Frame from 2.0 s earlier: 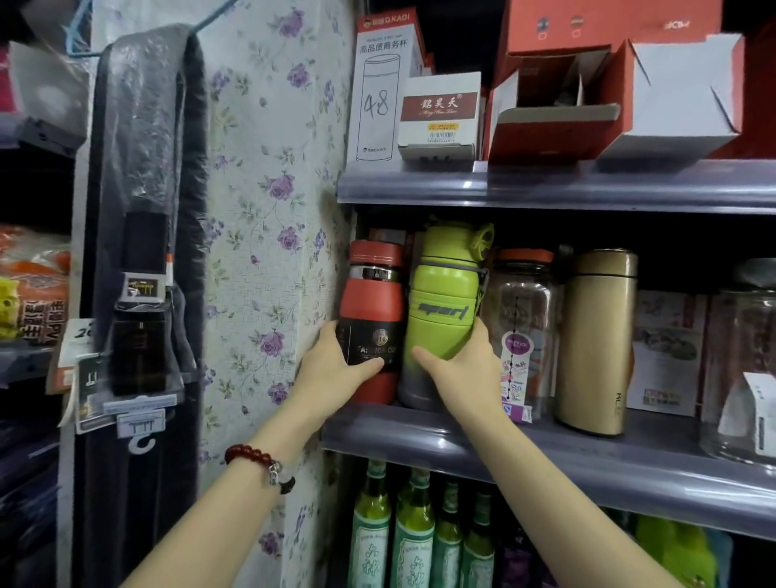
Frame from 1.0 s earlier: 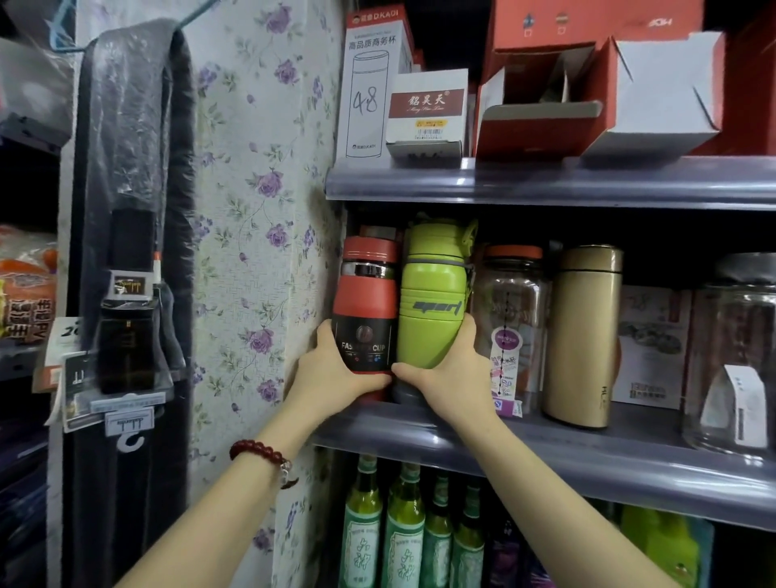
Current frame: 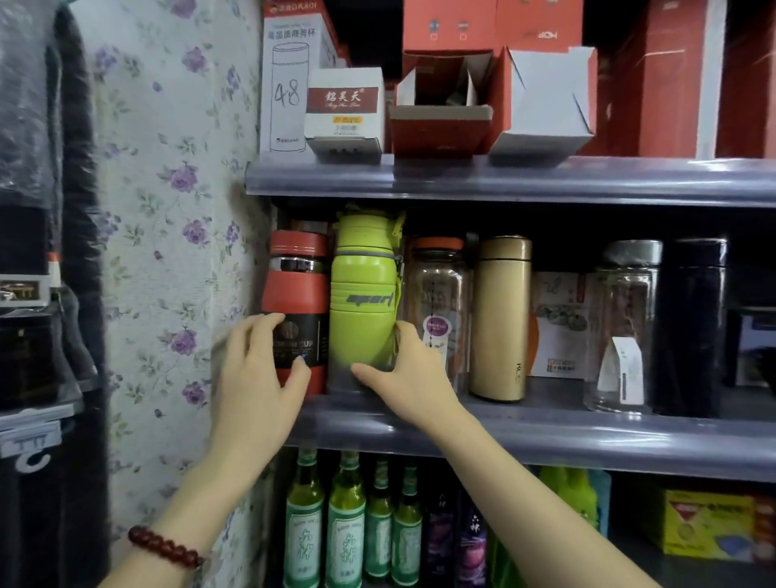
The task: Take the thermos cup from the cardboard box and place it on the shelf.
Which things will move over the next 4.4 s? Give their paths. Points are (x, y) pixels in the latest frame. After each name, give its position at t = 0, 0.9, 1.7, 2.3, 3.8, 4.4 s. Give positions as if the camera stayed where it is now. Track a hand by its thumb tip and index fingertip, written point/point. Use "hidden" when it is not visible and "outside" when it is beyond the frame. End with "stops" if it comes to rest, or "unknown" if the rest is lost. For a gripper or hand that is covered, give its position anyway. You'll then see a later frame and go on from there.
clear Nature bottle with orange lid: (436, 315) (436, 311) (455, 315) stops
gold thermos: (501, 318) (500, 317) (518, 320) (525, 321) stops
left hand: (296, 362)/(280, 317) (472, 360)/(395, 318) (480, 351)/(419, 311) (481, 354)/(424, 305) (492, 384)/(438, 343) (479, 392)/(447, 367)
right hand: (351, 363)/(386, 323) (472, 357)/(513, 321) (495, 355)/(529, 325) (509, 370)/(536, 326) (515, 390)/(530, 339) (517, 391)/(542, 344)

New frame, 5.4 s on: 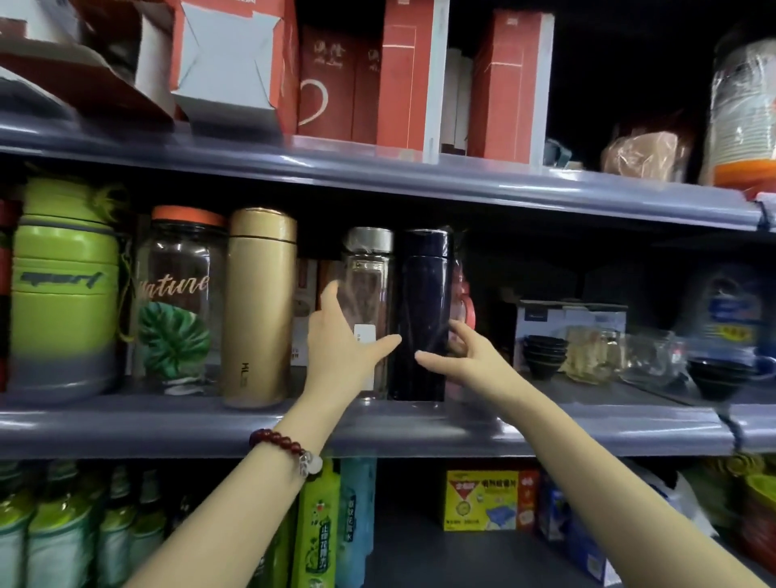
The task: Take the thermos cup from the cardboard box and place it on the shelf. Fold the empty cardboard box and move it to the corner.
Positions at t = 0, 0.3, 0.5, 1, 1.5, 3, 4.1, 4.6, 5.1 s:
left hand: (401, 333)/(338, 274) (391, 337)/(337, 277) (384, 337)/(336, 281) (375, 360)/(347, 300) (395, 345)/(338, 301) (372, 376)/(330, 336) outside unknown
right hand: (422, 359)/(436, 329) (400, 358)/(431, 321) (395, 360)/(421, 329) (402, 362)/(424, 325) (398, 362)/(424, 329) (387, 360)/(417, 338) outside unknown

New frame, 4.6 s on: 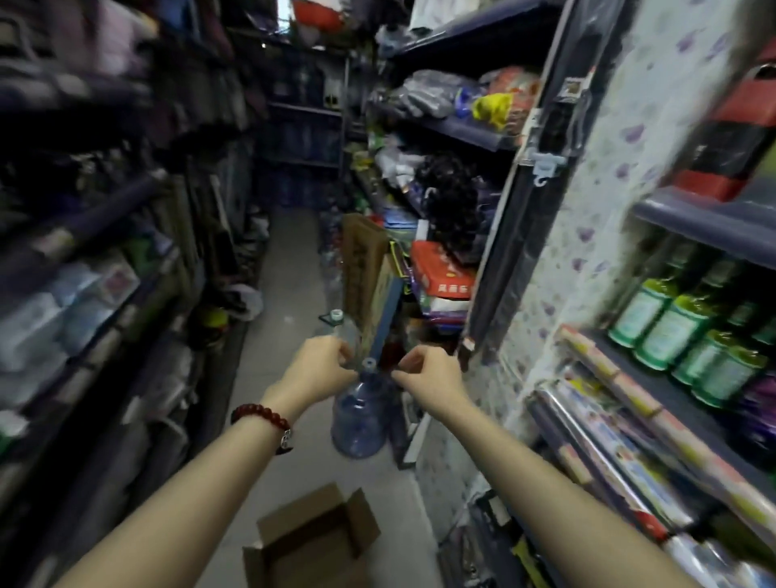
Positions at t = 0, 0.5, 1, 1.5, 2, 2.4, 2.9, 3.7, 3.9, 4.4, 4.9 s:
brown cardboard box: (312, 552) (312, 552) (312, 552) (312, 552) (313, 568) (318, 563) (314, 564) (316, 563) (313, 565) (314, 568) (317, 581)
left hand: (359, 369)/(354, 358) (292, 428)/(287, 419) (280, 534)/(278, 526) (288, 559)/(286, 550) (264, 557)/(250, 552) (298, 558)/(290, 553) (283, 555)/(284, 549) (287, 562)/(279, 545) (283, 555)/(252, 533) (278, 566)/(278, 538) (297, 580)/(285, 563)
right hand: (392, 371)/(399, 369) (328, 431)/(332, 429) (322, 523)/(325, 524) (323, 550)/(324, 549) (357, 515)/(372, 496) (346, 517)/(354, 506) (335, 532)/(333, 516) (330, 534)/(348, 487) (331, 538)/(349, 491) (333, 537)/(347, 496) (331, 566)/(332, 536)

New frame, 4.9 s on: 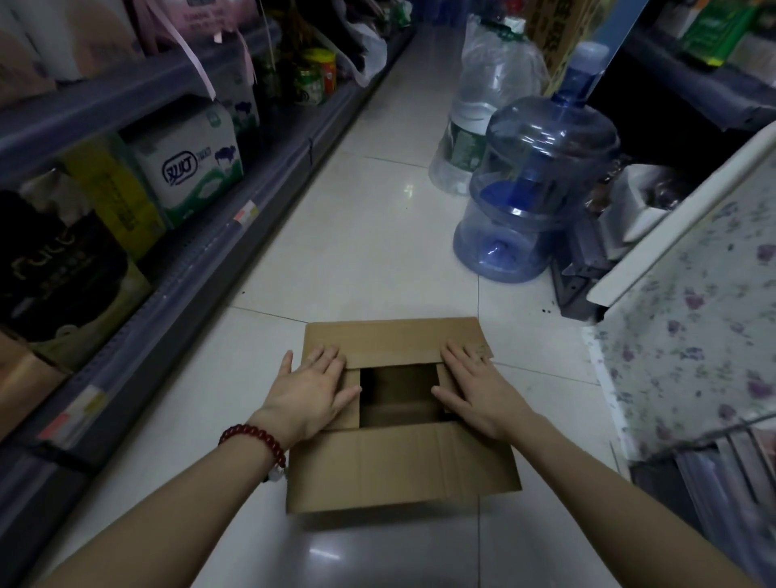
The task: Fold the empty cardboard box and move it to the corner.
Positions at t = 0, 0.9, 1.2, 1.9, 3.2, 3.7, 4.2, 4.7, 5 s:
brown cardboard box: (398, 406) (393, 416) (391, 412) (389, 394) hidden hidden outside outside outside
left hand: (359, 382)/(345, 350) (354, 399)/(343, 354) (351, 380)/(344, 356) (343, 403)/(351, 343) unknown
right hand: (433, 386)/(443, 343) (400, 518)/(401, 413) (411, 497)/(411, 384) (418, 382)/(445, 333) unknown

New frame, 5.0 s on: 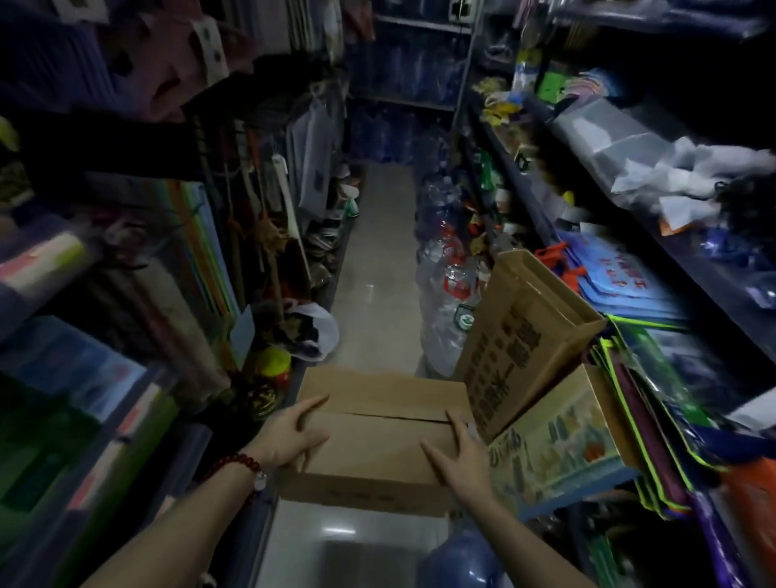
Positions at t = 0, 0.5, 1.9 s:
brown cardboard box: (376, 439) (351, 415) (348, 469)
left hand: (325, 433)/(324, 395) (322, 424)/(314, 395) (329, 471)/(321, 451)
right hand: (424, 439)/(449, 410) (384, 418)/(402, 396) (369, 472)/(383, 454)

